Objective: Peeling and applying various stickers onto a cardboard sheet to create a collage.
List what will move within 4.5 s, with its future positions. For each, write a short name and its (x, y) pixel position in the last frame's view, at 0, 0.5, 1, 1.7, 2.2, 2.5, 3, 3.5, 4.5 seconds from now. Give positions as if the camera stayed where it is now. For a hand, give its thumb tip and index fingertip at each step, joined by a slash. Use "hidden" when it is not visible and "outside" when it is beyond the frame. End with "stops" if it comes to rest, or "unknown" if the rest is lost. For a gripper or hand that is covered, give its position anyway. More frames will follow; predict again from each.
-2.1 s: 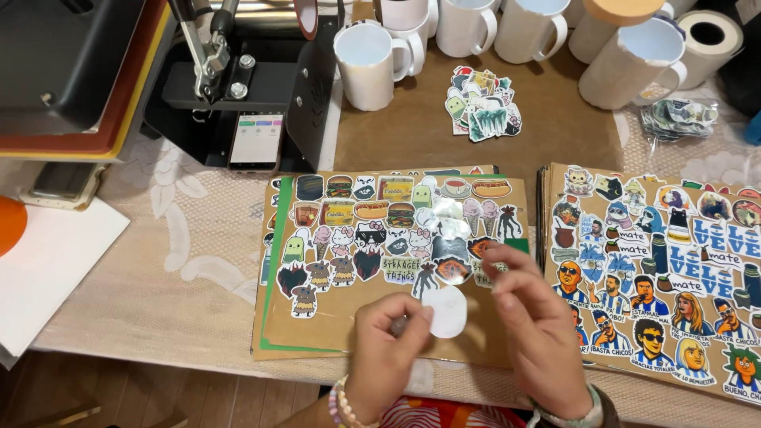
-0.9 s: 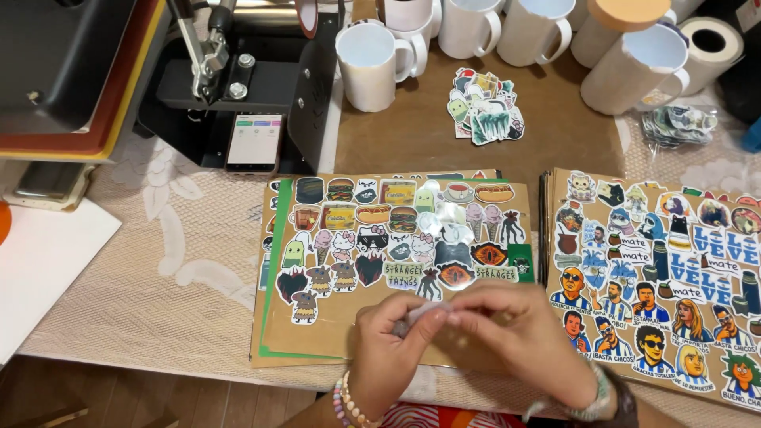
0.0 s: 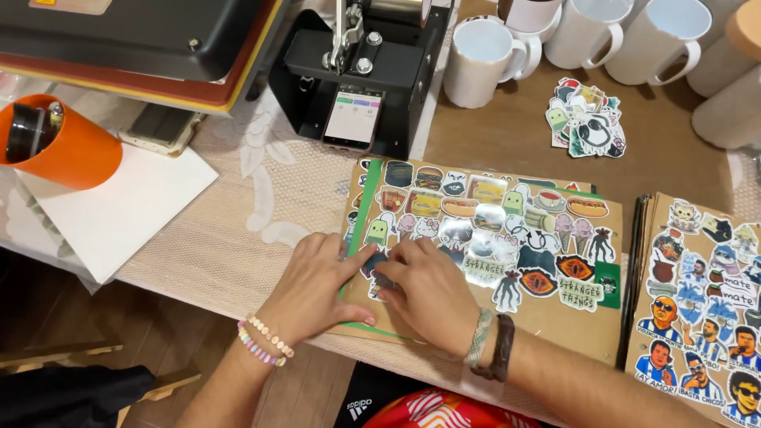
gray cartoon animal sticker: (377, 287) (379, 287) (490, 293) (558, 300) (558, 292) (555, 297) (532, 296) (523, 268) (585, 136)
left hand: (374, 324)/(369, 249) (375, 325)/(370, 248) (415, 275)/(448, 283) (529, 304)/(538, 302) (532, 307)/(541, 322) (535, 313)/(535, 326) (513, 302)/(515, 322) (506, 278)/(505, 284) (385, 283)/(391, 274)
right hand: (382, 293)/(380, 273) (382, 289)/(385, 283) (516, 323)/(498, 301) (558, 316)/(561, 305) (548, 311)/(565, 297) (554, 315)/(557, 306) (620, 294)/(596, 293) (498, 357)/(514, 307) (580, 145)/(580, 128)

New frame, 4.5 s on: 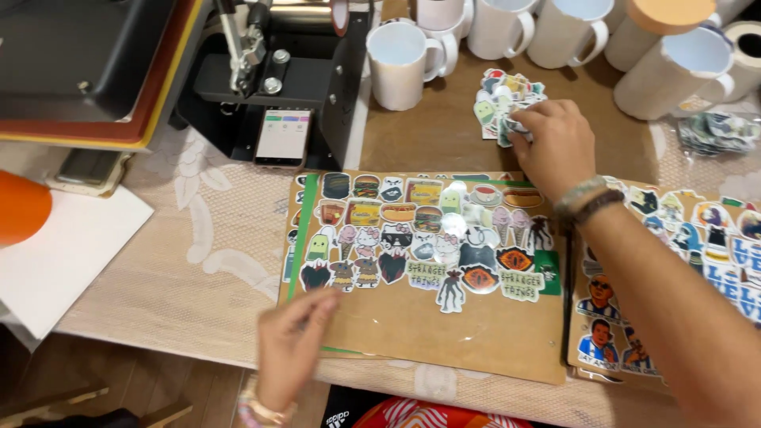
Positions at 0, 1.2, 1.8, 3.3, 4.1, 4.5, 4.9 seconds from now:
gray cartoon animal sticker: (344, 275) (341, 284) (378, 308) (524, 239) (520, 242) (501, 220) (505, 225)
left hand: (332, 304)/(339, 293) (319, 288)/(309, 270) (350, 276)/(365, 294) (530, 275)/(482, 286) (500, 260)/(489, 276) (485, 237)/(477, 259) (492, 241)/(485, 255)
right hand: (514, 135)/(512, 118) (339, 290)/(347, 269) (416, 316)/(399, 307) (536, 250)/(537, 238) (519, 250)/(524, 252) (559, 245)/(560, 253) (481, 266)/(484, 262)

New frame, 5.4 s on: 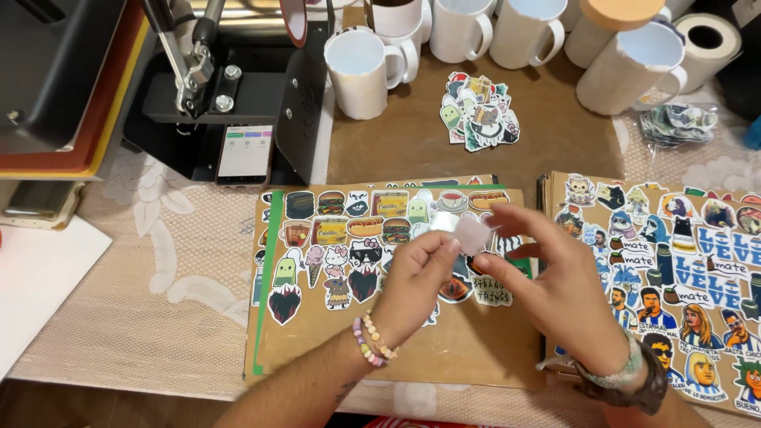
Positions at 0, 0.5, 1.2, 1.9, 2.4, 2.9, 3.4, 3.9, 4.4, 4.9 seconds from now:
gray cartoon animal sticker: (472, 234) (478, 128) stops
gray cartoon animal sticker: (337, 291) (337, 291) (337, 291) (339, 292) (333, 330) (418, 318) (431, 311) (428, 299) stops
left hand: (456, 243)/(463, 262) (451, 243)/(446, 198) (341, 332)/(331, 263) (337, 337)/(324, 274) (331, 328)/(352, 327) (413, 320)/(420, 341) (431, 320)/(438, 314) (427, 309)/(437, 300) (429, 313)/(437, 303) (428, 313)/(434, 311)
right hand: (477, 261)/(488, 211) (487, 130)/(479, 133) (360, 300)/(349, 269) (341, 289)/(345, 282) (378, 348)/(359, 332) (439, 332)/(432, 325) (447, 316)/(454, 305) (443, 304)/(442, 302) (451, 306)/(460, 298) (442, 301)/(445, 303)

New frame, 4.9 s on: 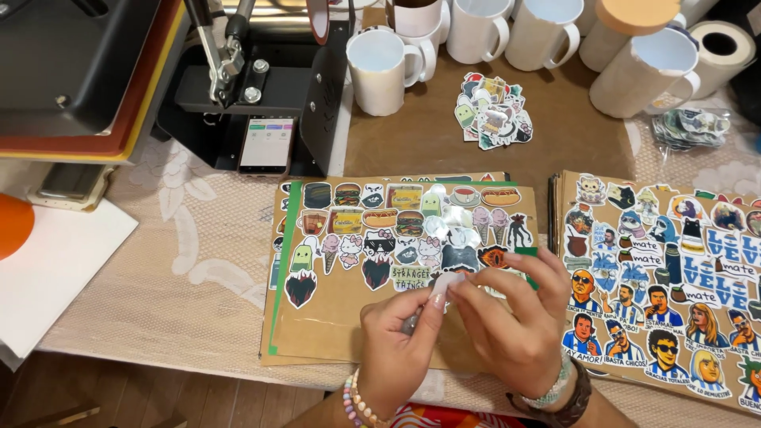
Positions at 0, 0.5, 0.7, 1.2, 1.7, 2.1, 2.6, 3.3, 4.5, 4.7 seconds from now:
gray cartoon animal sticker: (446, 284) (419, 265) (424, 268) (439, 289) (489, 126) (494, 122) stops
Demogorgon monster sticker: hidden hidden hidden hidden (435, 291) (435, 291) (437, 292) (429, 306) (453, 314) (458, 318)
small wad of clear tape: (410, 322) (402, 305) hidden hidden hidden hidden hidden hidden (415, 356) (416, 355)
left hand: (441, 298)/(447, 297) (410, 274)/(411, 281) (415, 277)/(413, 280) (434, 298)/(446, 304) (355, 297)/(358, 268) (430, 339)/(408, 267) (439, 337)/(416, 261) (435, 338)/(417, 262) (451, 328)/(458, 341) (448, 325)/(443, 351)
right hand: (455, 286)/(458, 288) (456, 329)/(459, 313) (414, 336)/(418, 301) (443, 300)/(442, 285) (474, 142)/(480, 114) (441, 301)/(433, 263) (438, 296)/(450, 279) (428, 302)/(438, 299) (465, 330)/(470, 319) (500, 305)/(485, 314)

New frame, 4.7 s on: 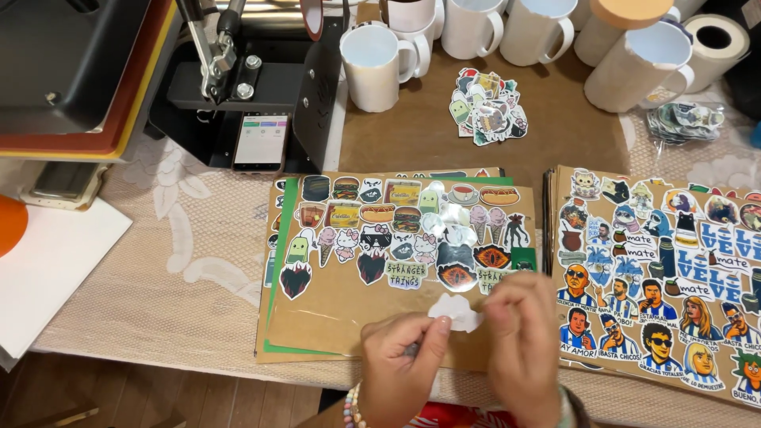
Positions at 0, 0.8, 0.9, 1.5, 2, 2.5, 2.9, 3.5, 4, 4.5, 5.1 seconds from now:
Demogorgon monster sticker: (454, 313) (448, 303) (439, 285) (450, 277) (490, 116) stops
Stranger Things lettering sticker: (405, 275) (405, 275) (405, 275) (405, 275) (405, 275) (405, 275) (405, 275) (399, 275) (381, 286) (425, 298) (435, 311)
small wad of clear tape: (411, 350) (404, 343) hidden hidden hidden hidden hidden hidden hidden hidden (395, 344)
left hand: (444, 320)/(439, 346) (436, 312)/(436, 338) (425, 291)/(431, 313) (435, 281)/(421, 310) (437, 312)/(433, 268) (316, 310)/(352, 302) (418, 334)/(389, 256) (419, 331)/(396, 244) (412, 331)/(388, 239) (417, 306)/(426, 314) (429, 319)/(427, 343)
right hand: (495, 300)/(481, 309) (503, 293)/(491, 297) (505, 327)/(491, 311) (490, 340)/(488, 311) (499, 157)/(498, 161) (419, 235)/(418, 220) (414, 288)/(423, 261) (411, 273)/(415, 271) (388, 309)/(421, 300) (435, 343)/(449, 323) (465, 308)/(461, 307)

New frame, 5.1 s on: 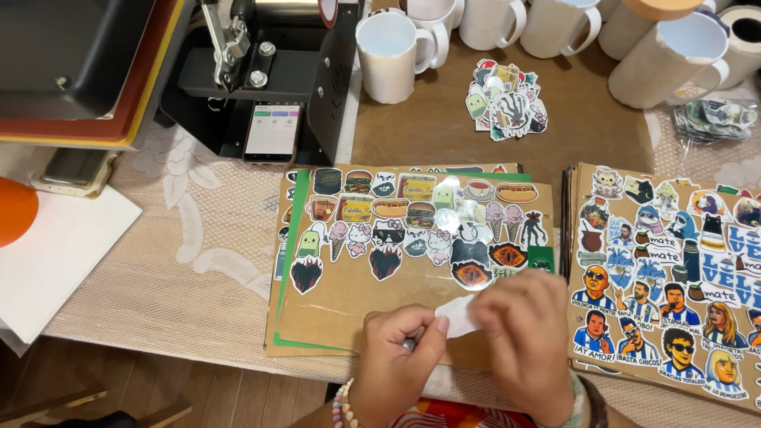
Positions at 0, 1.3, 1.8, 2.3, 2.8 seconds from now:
Stranger Things lettering sticker: (457, 316) (454, 285) (522, 114) (497, 110) (497, 110)
small wad of clear tape: (409, 345) hidden hidden (363, 312) (381, 323)
left hand: (444, 321)/(441, 344) (447, 298)/(460, 289) (416, 293)/(417, 255) (351, 266)/(387, 262) (350, 268)/(408, 258)
right hand: (484, 311)/(478, 309) (464, 314)/(461, 288) (528, 100)/(526, 108) (404, 319)/(408, 298) (427, 314)/(425, 309)

